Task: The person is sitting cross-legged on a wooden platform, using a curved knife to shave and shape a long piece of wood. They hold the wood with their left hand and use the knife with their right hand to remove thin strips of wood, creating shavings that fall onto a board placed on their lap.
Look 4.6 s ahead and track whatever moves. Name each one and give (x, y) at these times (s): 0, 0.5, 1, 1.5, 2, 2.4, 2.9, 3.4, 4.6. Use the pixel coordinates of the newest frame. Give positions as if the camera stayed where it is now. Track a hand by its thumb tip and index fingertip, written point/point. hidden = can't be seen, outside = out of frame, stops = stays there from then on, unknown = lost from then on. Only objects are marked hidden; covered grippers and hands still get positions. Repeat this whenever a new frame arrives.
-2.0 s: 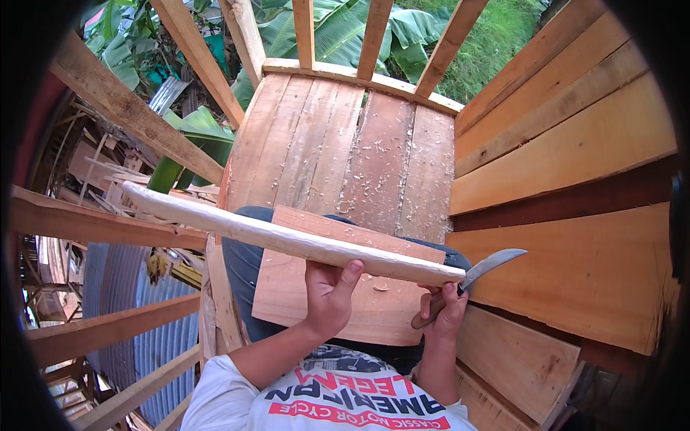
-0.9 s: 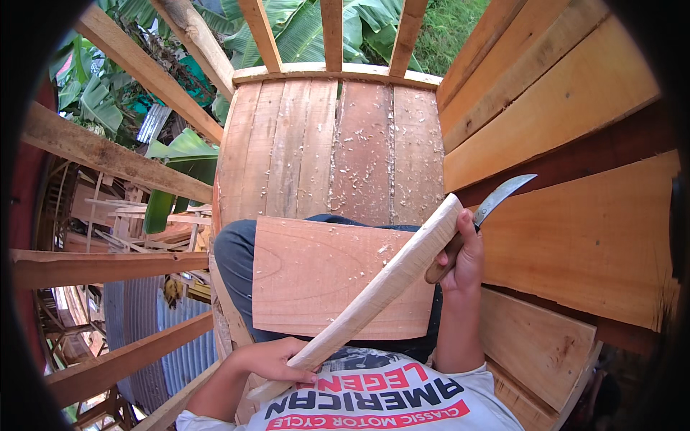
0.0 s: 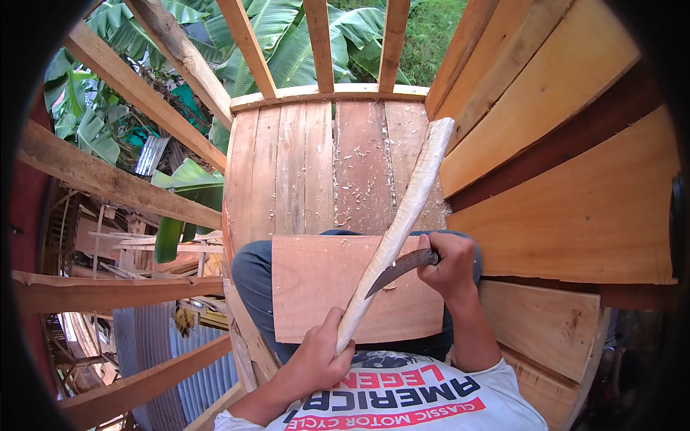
long pale piece of wood: (386, 254) (387, 260) (385, 267) (381, 267) (398, 290) (379, 267) (376, 265) (350, 294) (346, 314)
curved knife with wooden handle: (420, 259) (413, 274) (420, 259) (407, 272) (471, 222) (404, 280) (415, 262) (470, 215) (439, 235)
left hand: (352, 345)/(346, 330) (357, 346)/(352, 326) (353, 357)/(350, 342) (351, 364)/(354, 348) (350, 373)/(353, 359) (341, 358)/(343, 343) (338, 357)/(335, 342) (324, 364)/(317, 351) (322, 368)/(319, 369)
right hand: (424, 236)/(434, 249) (406, 260)/(417, 273) (426, 236)/(434, 249) (405, 259)/(415, 270) (459, 225)/(462, 239) (406, 267)/(415, 275) (421, 242)/(428, 257) (461, 214)/(465, 229) (423, 241)/(441, 251)

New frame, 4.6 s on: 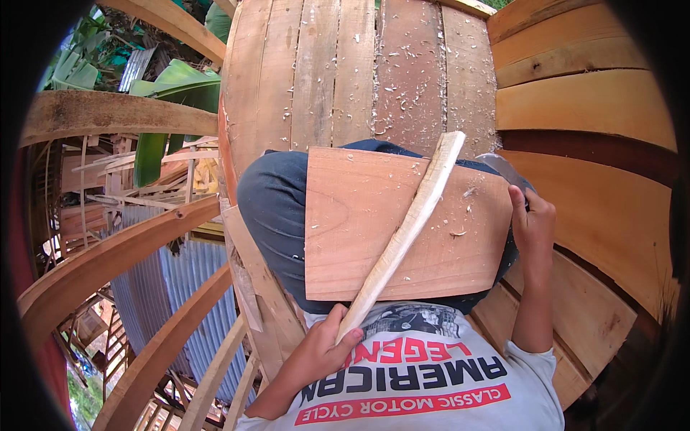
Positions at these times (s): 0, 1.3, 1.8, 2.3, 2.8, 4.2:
long pale piece of wood: (392, 254) (397, 247) (399, 247) (403, 250) (405, 240) (411, 250)
curved knife with wooden handle: (517, 183) (448, 237) (425, 268) (438, 256) (477, 197) (428, 269)
right hand: (502, 186)/(511, 200) (435, 245)/(473, 247) (415, 279)/(450, 277) (428, 265)/(465, 263) (466, 213)/(488, 226) (428, 262)/(458, 259)

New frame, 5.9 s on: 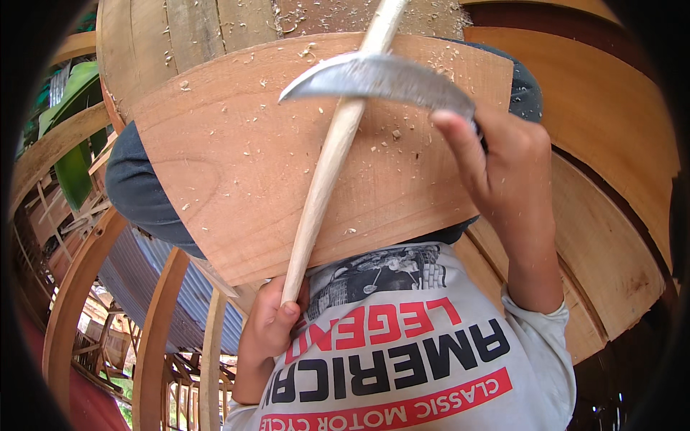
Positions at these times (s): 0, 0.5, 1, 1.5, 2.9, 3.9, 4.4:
long pale piece of wood: (334, 151) (313, 141) (315, 154) (330, 152) (323, 163) (391, 46) (347, 43)
curved knife with wooden handle: (431, 92) (387, 151) (377, 145) (400, 97) (382, 126) (468, 147) (424, 159)
left hand: (289, 304)/(301, 299) (274, 293)/(300, 298) (275, 292)/(304, 295) (281, 291)/(306, 298) (300, 294)/(305, 289) (340, 270)/(276, 261) (317, 272)/(256, 267)
right hand: (398, 161)/(458, 164) (374, 185)/(437, 178) (369, 184)/(431, 174) (376, 165)/(439, 162) (395, 133)/(425, 137) (481, 160)/(496, 153) (405, 200)/(454, 173)

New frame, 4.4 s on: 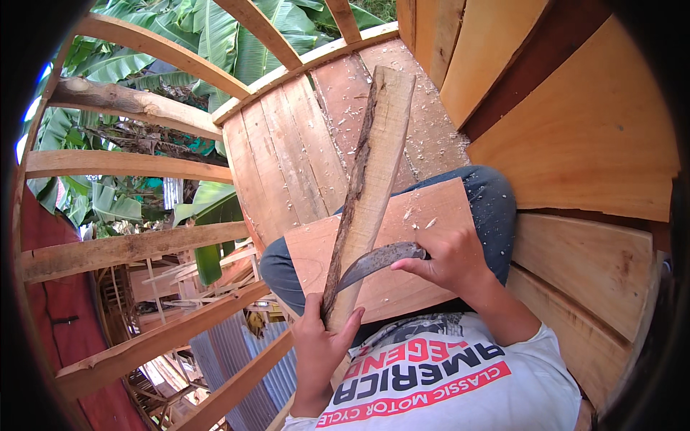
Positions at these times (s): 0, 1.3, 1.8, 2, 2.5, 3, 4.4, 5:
long pale piece of wood: (364, 210) (356, 213) (390, 218) (373, 222) (383, 209) (383, 209) (436, 217) (443, 206)
curved knife with wooden handle: (402, 252) (422, 237) (463, 167) (454, 203) (429, 233) (419, 249) (463, 202) (467, 198)
left hand: (361, 310)/(333, 304) (368, 312)/(343, 303) (385, 320)/(359, 308) (375, 319)/(352, 309) (384, 315)/(359, 306) (383, 312)/(358, 303) outside (452, 394)/(463, 384)
right hand: (390, 269)/(429, 257) (415, 244)/(450, 235) (441, 195)/(471, 202) (444, 212)/(475, 214) (420, 239)/(467, 228) (407, 266)/(450, 247) (426, 209)/(437, 203) (430, 213)/(443, 198)

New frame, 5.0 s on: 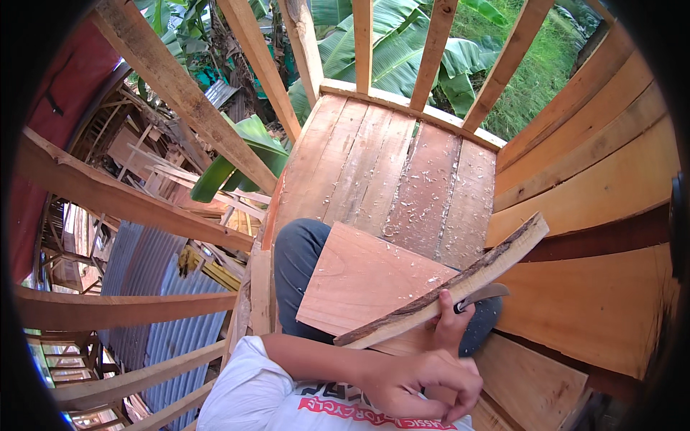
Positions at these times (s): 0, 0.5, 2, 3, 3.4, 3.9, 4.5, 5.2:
long pale piece of wood: (453, 292) (452, 276) (394, 260) (366, 290) (367, 288) stops
curved knife with wooden handle: (472, 297) (466, 288) (460, 283) (428, 278) (397, 297) (397, 299) (410, 288) (404, 296)
left hand: (434, 417)/(449, 410) (400, 324)/(390, 301) (341, 328)/(340, 303) (329, 336)/(340, 310) (331, 334)/(342, 310) stops
right hand: (442, 290)/(455, 286) (431, 289)/(435, 289) (446, 292)/(451, 296) (418, 292)/(433, 302) (394, 304)/(415, 312) (409, 300)/(423, 310) (406, 298)/(421, 307) (410, 301)/(420, 309)

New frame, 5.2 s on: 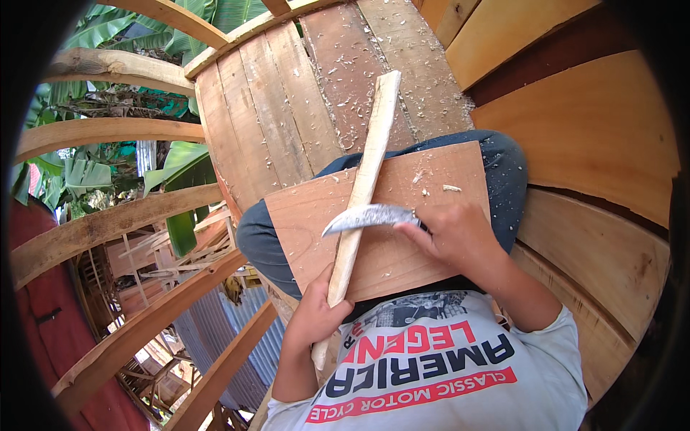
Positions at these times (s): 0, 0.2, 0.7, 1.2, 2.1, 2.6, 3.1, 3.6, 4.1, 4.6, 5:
curved knife with wooden handle: (397, 215) (397, 215) (393, 217) (390, 217) (392, 202) (403, 180) (404, 169) (403, 162) (402, 162) (387, 218) (405, 153)
left hand: (350, 301)/(347, 262) (350, 302)/(347, 262) (350, 302)/(349, 259) (352, 300)/(348, 257) (350, 296)/(343, 284) (351, 297)/(349, 261) stops
right hand: (405, 220)/(426, 216) (408, 212)/(432, 212) (396, 227)/(428, 222) (394, 225)/(424, 220) (406, 226)/(413, 210) (411, 208)/(426, 203) (412, 191)/(429, 188) (409, 187)/(427, 185) (415, 179)/(429, 179) (407, 213)/(424, 211) (417, 169)/(433, 171)

